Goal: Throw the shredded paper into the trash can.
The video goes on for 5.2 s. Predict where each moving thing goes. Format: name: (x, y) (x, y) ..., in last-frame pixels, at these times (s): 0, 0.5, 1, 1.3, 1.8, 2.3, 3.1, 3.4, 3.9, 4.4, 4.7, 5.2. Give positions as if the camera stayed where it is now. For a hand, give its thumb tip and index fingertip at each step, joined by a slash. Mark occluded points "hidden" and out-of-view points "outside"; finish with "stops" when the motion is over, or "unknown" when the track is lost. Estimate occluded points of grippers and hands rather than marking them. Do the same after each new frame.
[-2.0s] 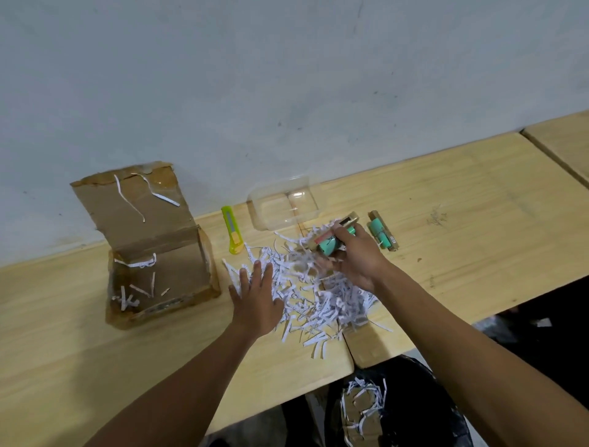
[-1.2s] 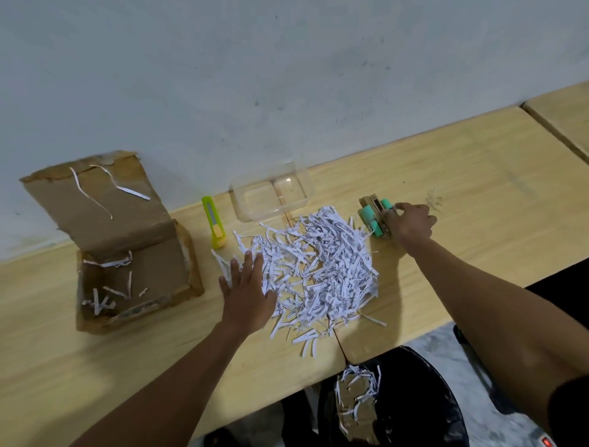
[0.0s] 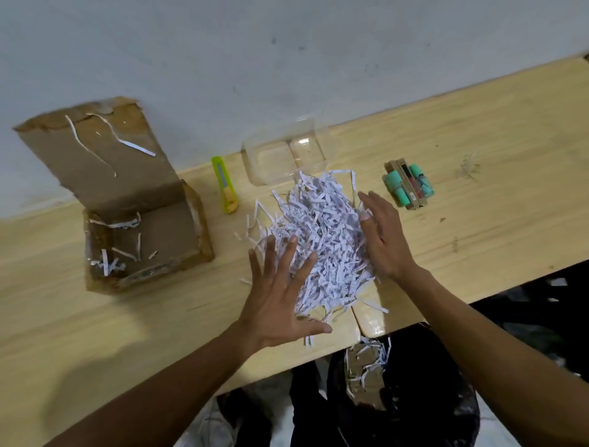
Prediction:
pile of white shredded paper: (320, 244) (319, 250) (328, 252) (349, 254) (436, 321) (441, 409) (387, 389) (375, 375) stops
small bunch of white paper scraps: hidden hidden hidden hidden (313, 266) (313, 266) (313, 266) (313, 266) (313, 266) (313, 266) (313, 266) (270, 241)
left hand: (330, 326)/(310, 250) (320, 280)/(294, 219) (309, 256)/(307, 222) (351, 264)/(334, 209) (442, 359)/(444, 270) (463, 437)/(452, 388) (402, 380)/(389, 357) (396, 388)/(385, 365) (340, 406)/(343, 379) (244, 321)/(230, 286) (248, 290)/(235, 263) (246, 287)/(235, 260)
right hand: (366, 212)/(362, 193) (316, 221)/(307, 202) (341, 208)/(320, 205) (364, 209)/(344, 207) (482, 285)/(446, 269) (479, 387)/(446, 371) (438, 374)/(421, 363) (454, 399)/(436, 380) (414, 423)/(413, 385) (340, 311)/(351, 279) (329, 214)/(343, 193) (266, 229)/(263, 224)

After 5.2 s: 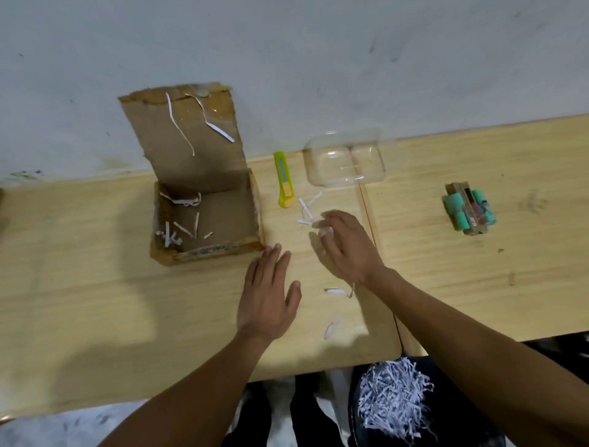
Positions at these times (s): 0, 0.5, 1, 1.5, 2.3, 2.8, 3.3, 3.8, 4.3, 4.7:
small bunch of white paper scraps: (324, 241) (333, 278) (331, 286) (319, 281) (363, 276) (431, 357) (422, 399) (420, 404) hidden hidden
left hand: (294, 282)/(285, 254) (292, 281)/(286, 254) (291, 282)/(285, 255) (291, 281)/(285, 255) (293, 282)/(286, 255) (299, 290)/(290, 262) (331, 299)/(323, 268) (332, 300)/(325, 269) (330, 294)/(324, 263) (249, 260)/(261, 237)
right hand: (324, 229)/(320, 223) (329, 278)/(324, 264) (319, 338)/(325, 269) (328, 286)/(319, 277) (377, 270)/(369, 271) (451, 364)/(442, 362) (424, 413)/(424, 402) (425, 408)/(423, 395) (435, 307)/(428, 298) (313, 238)/(304, 233)

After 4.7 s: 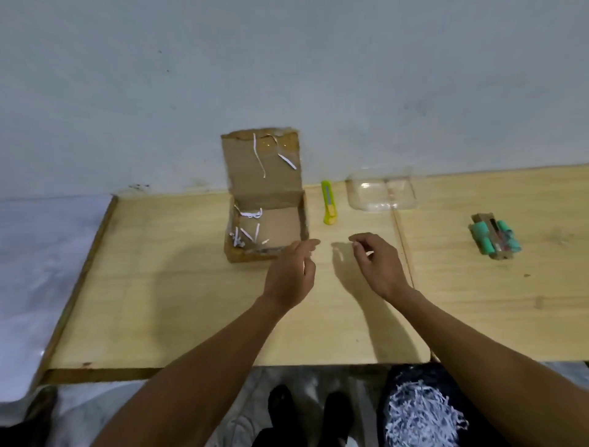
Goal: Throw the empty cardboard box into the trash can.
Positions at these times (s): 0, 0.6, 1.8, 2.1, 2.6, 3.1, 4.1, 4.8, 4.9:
brown cardboard box with lid: (267, 221) (275, 222) (274, 226) (275, 227) (301, 240) (418, 347) (444, 438) (435, 432) (435, 432)
left hand: (305, 258)/(315, 242) (236, 231)/(235, 225) (247, 240)/(226, 219) (250, 238)/(229, 215) (272, 259)/(248, 230) (377, 368)/(366, 321) (437, 439)/(425, 403) (418, 350)/(423, 326) (386, 319)/(390, 297)
right hand: (357, 245)/(350, 241) (297, 141)/(305, 136) (289, 229)/(308, 206) (287, 229)/(297, 207) (318, 255)/(342, 226) (466, 420)/(518, 397) outside (490, 382)/(490, 356) (475, 351)/(474, 326)

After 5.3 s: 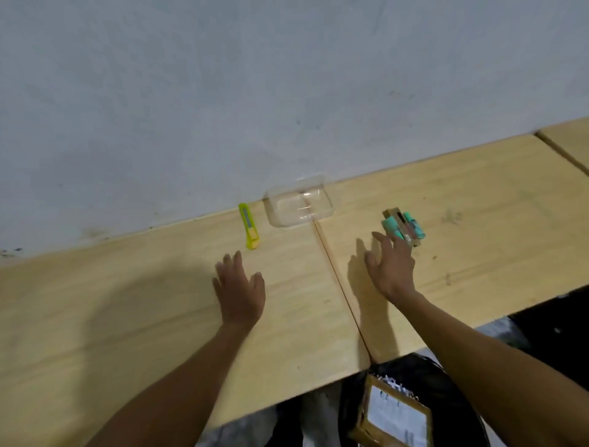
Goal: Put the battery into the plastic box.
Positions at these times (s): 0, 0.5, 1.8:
green battery in cardboard sleeve: (411, 226) (401, 221) (296, 199)
green battery in cardboard sleeve: (395, 228) (386, 224) (297, 208)
left hand: (257, 276)/(237, 260) (255, 266)/(236, 252) (256, 263)/(235, 248)
right hand: (370, 251)/(377, 233) (377, 226)/(388, 211) (294, 215)/(283, 194)

